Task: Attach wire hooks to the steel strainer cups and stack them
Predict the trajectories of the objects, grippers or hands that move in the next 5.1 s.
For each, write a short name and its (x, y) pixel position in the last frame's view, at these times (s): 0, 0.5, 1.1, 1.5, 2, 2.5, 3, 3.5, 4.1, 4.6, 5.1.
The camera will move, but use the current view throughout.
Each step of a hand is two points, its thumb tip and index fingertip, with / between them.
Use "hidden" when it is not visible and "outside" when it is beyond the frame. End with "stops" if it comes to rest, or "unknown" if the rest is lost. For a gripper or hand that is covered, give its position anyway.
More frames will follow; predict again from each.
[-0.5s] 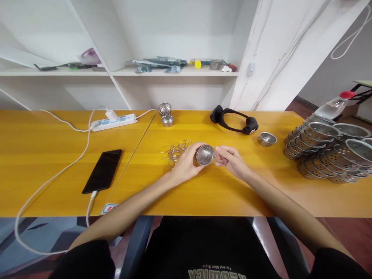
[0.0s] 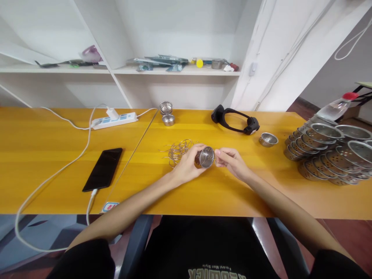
small steel strainer cup: (205, 157) (205, 158) (205, 158) (205, 162) (205, 162) (204, 162) (206, 158) (197, 149) (168, 116) stops
curved wire hook: (213, 154) (213, 155) (213, 155) (208, 160) (207, 161) (206, 161) (206, 157) hidden hidden hidden hidden
left hand: (208, 165)/(207, 150) (208, 166)/(207, 150) (208, 166)/(206, 150) (208, 170)/(207, 154) (207, 169)/(209, 155) (206, 169)/(209, 155) (210, 170)/(208, 150) (200, 155)/(198, 138) (175, 120)/(164, 112) (173, 123)/(165, 117) (175, 120)/(166, 116)
right hand: (217, 151)/(220, 163) (216, 151)/(220, 163) (215, 151)/(220, 164) (209, 160)/(218, 170) (207, 163)/(215, 172) (206, 163)/(214, 172) (210, 159)/(208, 161) (213, 159)/(206, 154) (212, 160)/(207, 161) (211, 162)/(206, 164) (221, 151)/(217, 152)

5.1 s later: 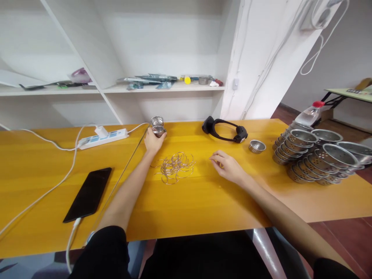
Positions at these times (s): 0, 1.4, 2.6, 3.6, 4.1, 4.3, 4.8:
small steel strainer cup: (158, 130) (157, 129) (159, 134) (162, 135) stops
left hand: (166, 134)/(156, 130) (164, 133)/(156, 128) (165, 135)/(156, 128) (164, 133)/(164, 130) (169, 139)/(166, 131) (166, 138)/(161, 129) (171, 138)/(164, 131)
right hand: (213, 161)/(209, 162) (209, 169)/(205, 171) stops

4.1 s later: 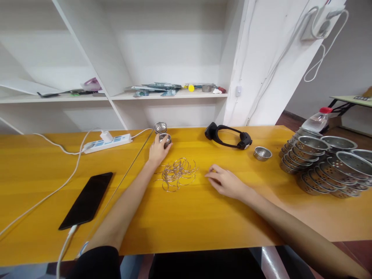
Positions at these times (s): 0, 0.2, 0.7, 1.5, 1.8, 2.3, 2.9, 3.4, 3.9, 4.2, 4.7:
small steel strainer cup: (160, 127) (160, 127) (160, 127) (161, 125) (161, 126) (161, 114) (213, 159) (222, 160) (215, 168) (213, 169) (210, 167)
left hand: (171, 144)/(169, 137) (168, 144)/(163, 135) (173, 143)/(166, 137) (169, 132)/(164, 124) (171, 129)/(162, 126) (169, 118)/(157, 107) (213, 167)/(215, 164) (222, 171)/(227, 167) (218, 177)/(221, 161) (213, 177)/(215, 167) (175, 125)/(175, 122)
right hand: (210, 179)/(205, 180) (211, 179)/(205, 180) (210, 179)/(205, 179) (210, 180)/(205, 180) (210, 180)/(205, 181) (210, 180)/(205, 179) (211, 170)/(218, 145) (212, 173)/(222, 143) (210, 181)/(215, 147) (209, 183)/(212, 149) (205, 178)/(209, 153)

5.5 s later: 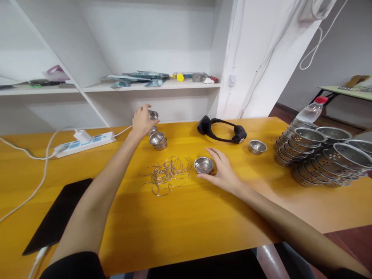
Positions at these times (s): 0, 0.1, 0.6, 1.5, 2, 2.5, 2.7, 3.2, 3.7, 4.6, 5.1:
small steel strainer cup: (152, 116) (172, 120) (213, 160) (215, 153) (214, 153) (216, 152) (207, 158) (204, 163) (205, 164) stops
small steel strainer cup: (153, 130) (153, 130) (153, 130) (153, 130) (152, 129) (152, 129) (148, 128) (196, 140) (203, 157) (204, 161) (204, 162)
left hand: (160, 121)/(152, 108) (177, 131)/(171, 112) (216, 172)/(221, 155) (151, 124)/(151, 122) (154, 136)/(157, 133) (158, 132)/(147, 121) (154, 130)/(144, 122) (203, 149)/(197, 129) (206, 168)/(204, 147) (212, 174)/(211, 152) (211, 174)/(215, 154)
right hand: (199, 175)/(205, 148) (202, 171)/(208, 144) (207, 172)/(211, 144) (210, 161)/(217, 145) (209, 162)/(216, 145) (210, 160)/(216, 144) (202, 169)/(210, 155) (200, 172)/(204, 161) (200, 173)/(210, 152) (199, 175)/(201, 162) (199, 175)/(201, 157)

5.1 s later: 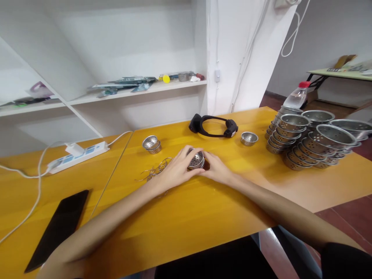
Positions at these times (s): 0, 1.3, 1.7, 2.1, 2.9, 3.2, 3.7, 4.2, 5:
small steel strainer cup: (197, 165) (182, 151) (136, 130) (141, 137) (141, 137) (141, 137) hidden hidden hidden
small steel strainer cup: (196, 162) (181, 147) (133, 126) (139, 134) (140, 134) (140, 134) hidden hidden hidden
small steel strainer cup: (195, 158) (178, 141) (128, 120) (137, 130) stops
left hand: (203, 169)/(206, 150) (188, 153)/(177, 127) (142, 129)/(125, 115) (148, 137)/(133, 126) (143, 129)/(134, 125) (142, 127)/(134, 122) (142, 130)/(142, 126) (146, 130)/(140, 123) (152, 135)/(148, 131)
right hand: (192, 172)/(193, 154) (200, 174)/(202, 141) (200, 171)/(200, 142) (200, 170)/(201, 142) (200, 169)/(200, 142) (200, 169)/(200, 142) (200, 169)/(200, 143) stops

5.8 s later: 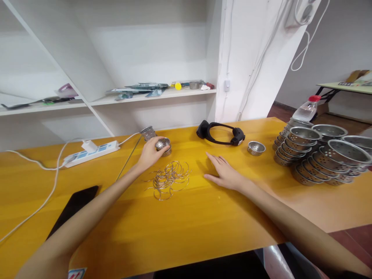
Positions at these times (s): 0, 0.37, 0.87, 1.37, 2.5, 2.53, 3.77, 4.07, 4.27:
small steel strainer cup: (163, 144) (163, 145) (164, 146) (149, 145) stops
small steel strainer cup: (166, 152) (166, 152) (165, 150) (151, 150) stops
left hand: (169, 146)/(165, 139) (168, 146)/(168, 143) (171, 149)/(165, 137) (155, 151)/(142, 135) unknown

